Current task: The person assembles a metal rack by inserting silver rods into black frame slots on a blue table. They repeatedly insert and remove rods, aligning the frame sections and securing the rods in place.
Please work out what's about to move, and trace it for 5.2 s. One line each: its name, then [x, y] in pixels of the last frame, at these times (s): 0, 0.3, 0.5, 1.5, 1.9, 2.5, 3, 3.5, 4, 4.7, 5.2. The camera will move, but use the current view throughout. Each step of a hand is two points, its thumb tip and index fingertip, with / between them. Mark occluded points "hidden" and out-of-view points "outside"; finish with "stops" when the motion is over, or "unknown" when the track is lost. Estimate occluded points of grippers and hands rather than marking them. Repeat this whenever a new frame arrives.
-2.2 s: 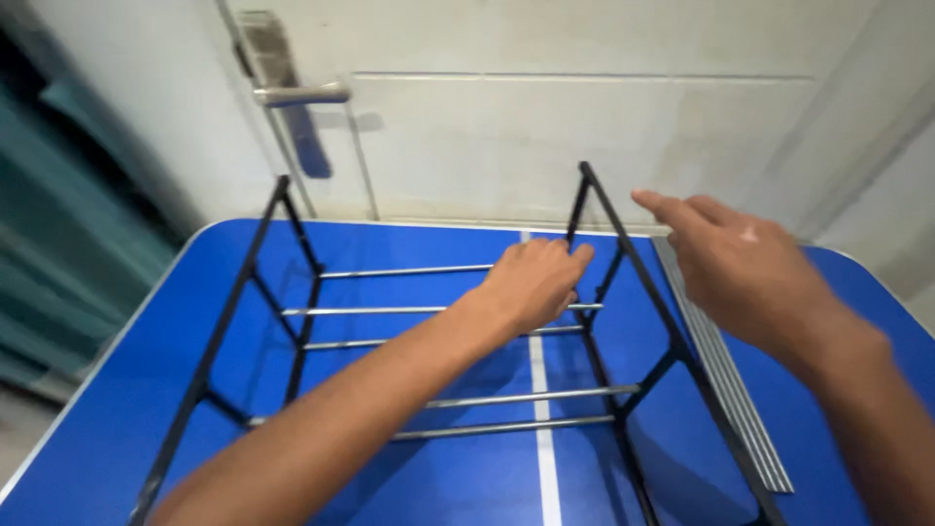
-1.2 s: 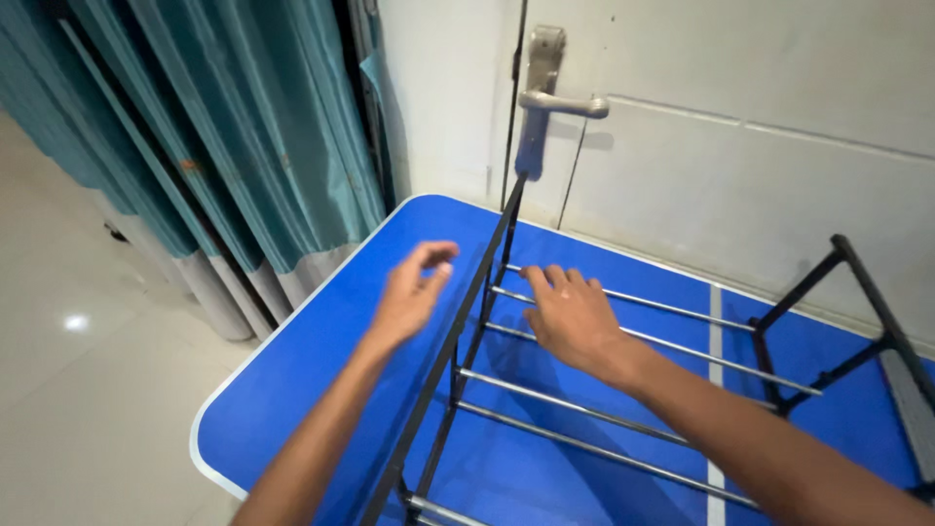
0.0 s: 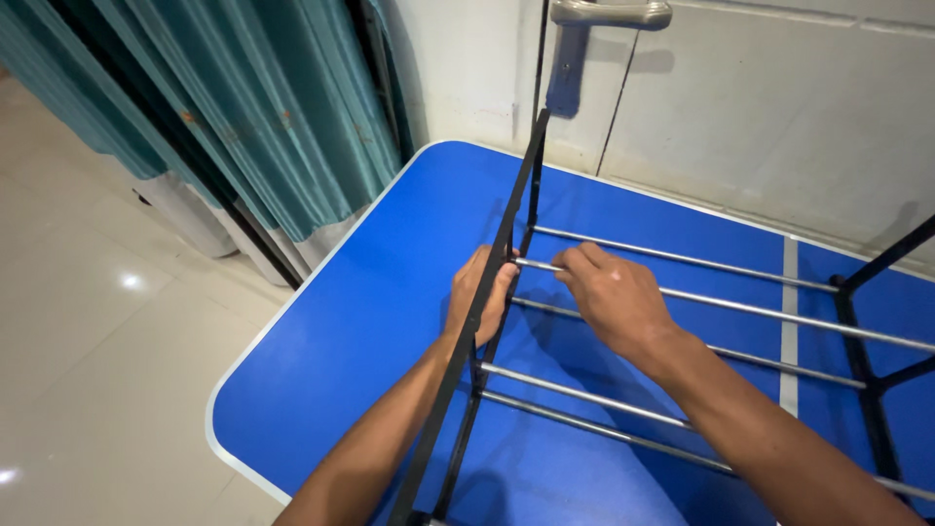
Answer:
silver metal rod: [719, 302] [721, 316] [720, 310] [722, 339] [656, 307] [667, 286] [668, 261] outside outside outside outside
left hand: [511, 263]/[515, 255] [512, 263]/[516, 255] [512, 263]/[514, 255] [513, 266]/[513, 257] [510, 266]/[510, 255] [511, 267]/[512, 251] [457, 230]/[464, 216] [666, 143]/[733, 90] outside outside outside
right hand: [558, 278]/[562, 269] [556, 282]/[565, 265] [559, 281]/[561, 268] [567, 279]/[587, 286] [588, 264]/[593, 248] [593, 266]/[575, 210] [598, 266]/[567, 208] [802, 120]/[777, 47] outside outside outside

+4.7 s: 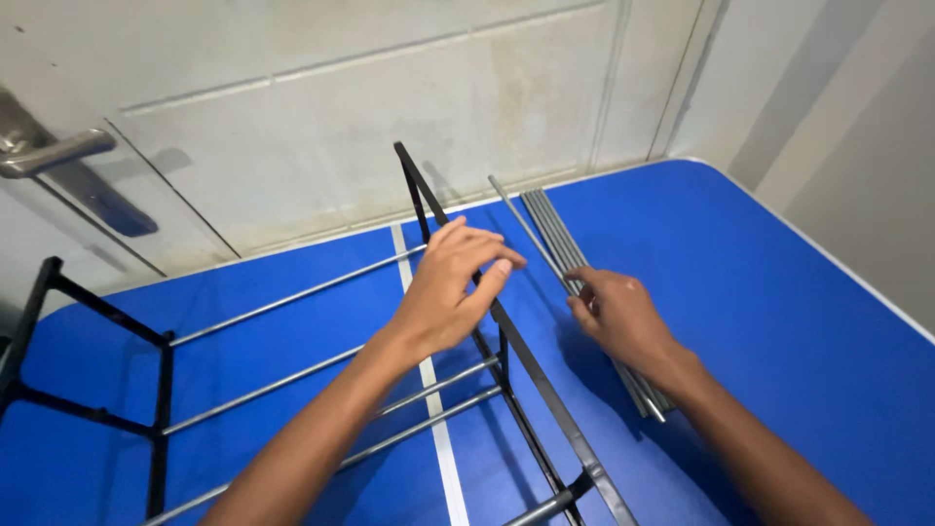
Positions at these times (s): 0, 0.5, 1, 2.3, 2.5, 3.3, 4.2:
silver metal rod: [573, 292] [568, 300] [569, 294] [549, 309] stops
silver metal rod: [383, 412] [383, 412] [383, 412] [314, 450] [312, 447] [306, 443] [297, 450]
left hand: [507, 265]/[516, 266] [494, 261]/[509, 265] [492, 256]/[508, 268] [474, 377]/[472, 364] [474, 382]/[468, 365] [480, 376]/[464, 364] [481, 382]/[474, 359]
right hand: [572, 300]/[568, 276] [574, 315]/[572, 305] [576, 316]/[572, 305] [502, 379]/[497, 340] [504, 380]/[498, 335] [497, 380]/[493, 330] [497, 377]/[491, 331]

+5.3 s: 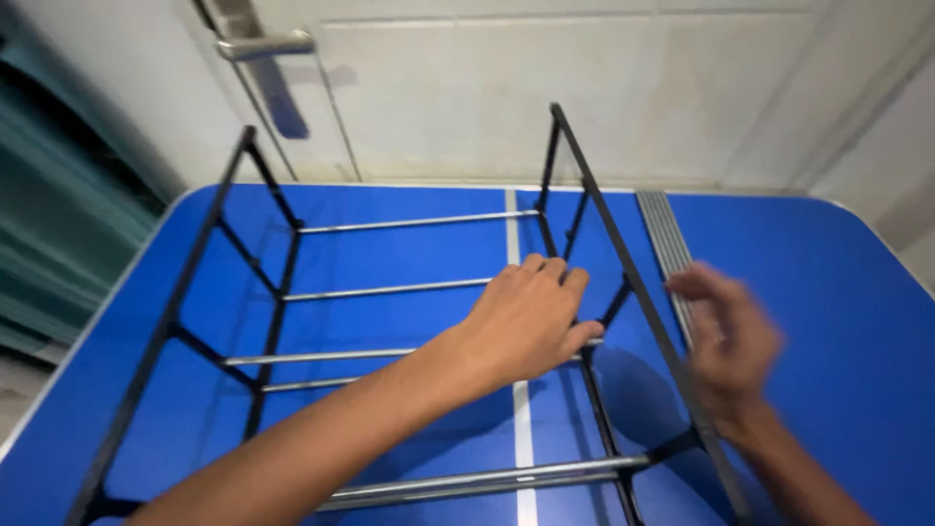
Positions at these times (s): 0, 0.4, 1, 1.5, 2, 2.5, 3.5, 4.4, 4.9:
silver metal rod: [412, 352] [324, 384] [312, 374] [322, 368] [320, 360] [334, 343] [383, 67] [704, 291] [699, 304]
left hand: [598, 333]/[572, 289] [300, 336]/[271, 264] [159, 374]/[148, 367] [161, 366]/[154, 361] [157, 365]/[152, 362] [165, 366]/[156, 361] [298, 65]/[308, 3] [664, 252]/[679, 245] [663, 252]/[680, 250]
right hand: [703, 294]/[692, 263] [418, 323]/[399, 288] [278, 401]/[241, 377] [277, 383]/[275, 365] [268, 379]/[270, 354] [279, 335]/[287, 320] [509, 151]/[466, 80] [705, 324]/[712, 298] [704, 332]/[695, 313]

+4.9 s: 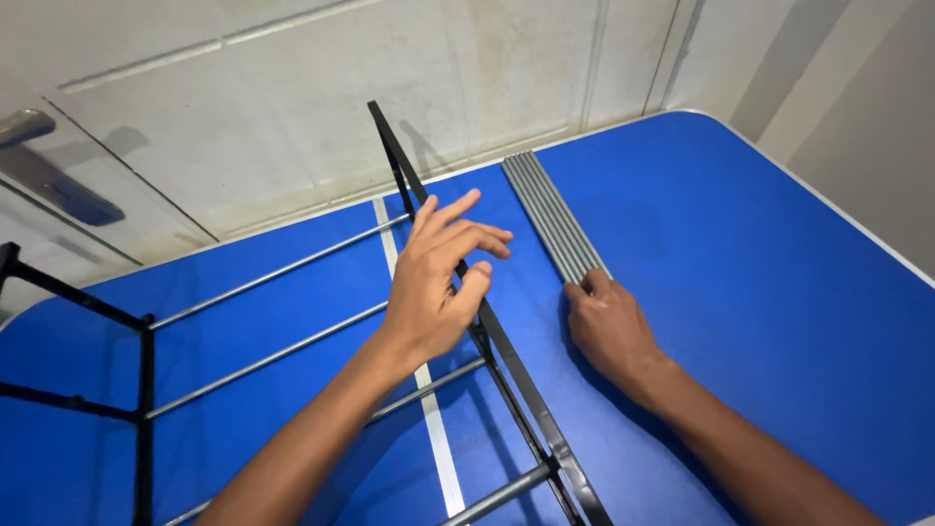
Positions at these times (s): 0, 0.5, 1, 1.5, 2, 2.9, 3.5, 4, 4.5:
silver metal rod: [489, 501] [489, 501] [489, 501] outside outside [296, 520] outside outside outside
silver metal rod: outside outside outside outside outside [356, 501] [326, 521] [331, 524] outside
black rack frame with silver rods: [285, 380] [285, 380] [285, 380] [285, 380] [285, 380] [303, 370] [279, 380] [290, 377] [287, 383]
left hand: [482, 269]/[499, 258] [480, 273]/[496, 264] [457, 256]/[444, 211] [449, 524]/[474, 487] [442, 484]/[450, 460] [300, 493]/outside [258, 494]/outside [275, 495]/outside [485, 455]/[474, 438]
right hand: [580, 305]/[569, 287] [569, 308]/[565, 283] [540, 326]/[531, 301] [535, 467]/[530, 436] [514, 428]/[509, 407] [519, 408]/[520, 388] [523, 408]/[530, 398] [525, 402]/[528, 395] [518, 422]/[503, 385]

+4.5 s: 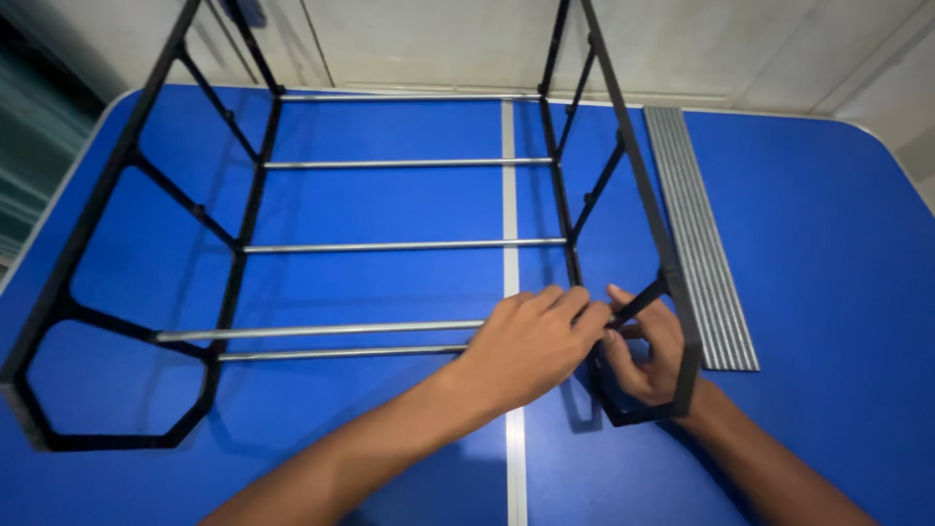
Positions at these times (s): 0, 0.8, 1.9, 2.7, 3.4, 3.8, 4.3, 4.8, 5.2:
silver metal rod: [387, 327] [384, 333] [291, 377] [257, 393] [75, 392] [183, 244] [778, 21] [702, 241] [688, 235]
left hand: [593, 334]/[589, 315] [616, 344]/[596, 320] [32, 375]/[2, 354] [103, 375]/[83, 353] outside outside [668, 43]/outside [672, 191]/[673, 183] [672, 182]/[677, 173]
right hand: [607, 327]/[615, 286] [611, 329]/[610, 285] [167, 394]/[142, 369] [160, 371]/[162, 349] outside [290, 241]/[254, 195] [872, 177]/[892, 126] [689, 256]/[694, 238] [677, 251]/[676, 248]

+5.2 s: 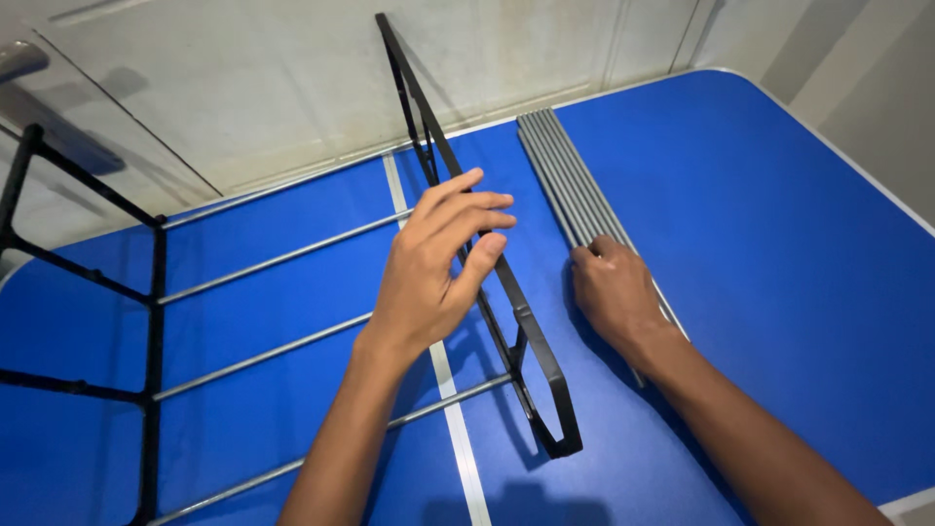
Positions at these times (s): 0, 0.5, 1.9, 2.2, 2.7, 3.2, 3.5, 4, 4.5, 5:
silver metal rod: [577, 251] [571, 235] [532, 248] [532, 248] [532, 248] [532, 248] hidden hidden hidden hidden
silver metal rod: [343, 446] [343, 446] [336, 453] [337, 450] [333, 449] [333, 457] [274, 487] [264, 523] [310, 489] [334, 480]
left hand: [501, 239]/[508, 226] [503, 240]/[507, 227] [501, 401]/[496, 377] [498, 391]/[495, 368] [510, 389]/[495, 378] [507, 397]/[487, 371] [386, 480]/[358, 445] outside outside outside
right hand: [579, 265]/[578, 262] [586, 263]/[576, 232] [519, 393]/[509, 374] [515, 382]/[507, 359] [528, 374]/[515, 355] [522, 364]/[514, 345] [587, 319]/[576, 297] outside outside/[202, 524] outside/[222, 516]

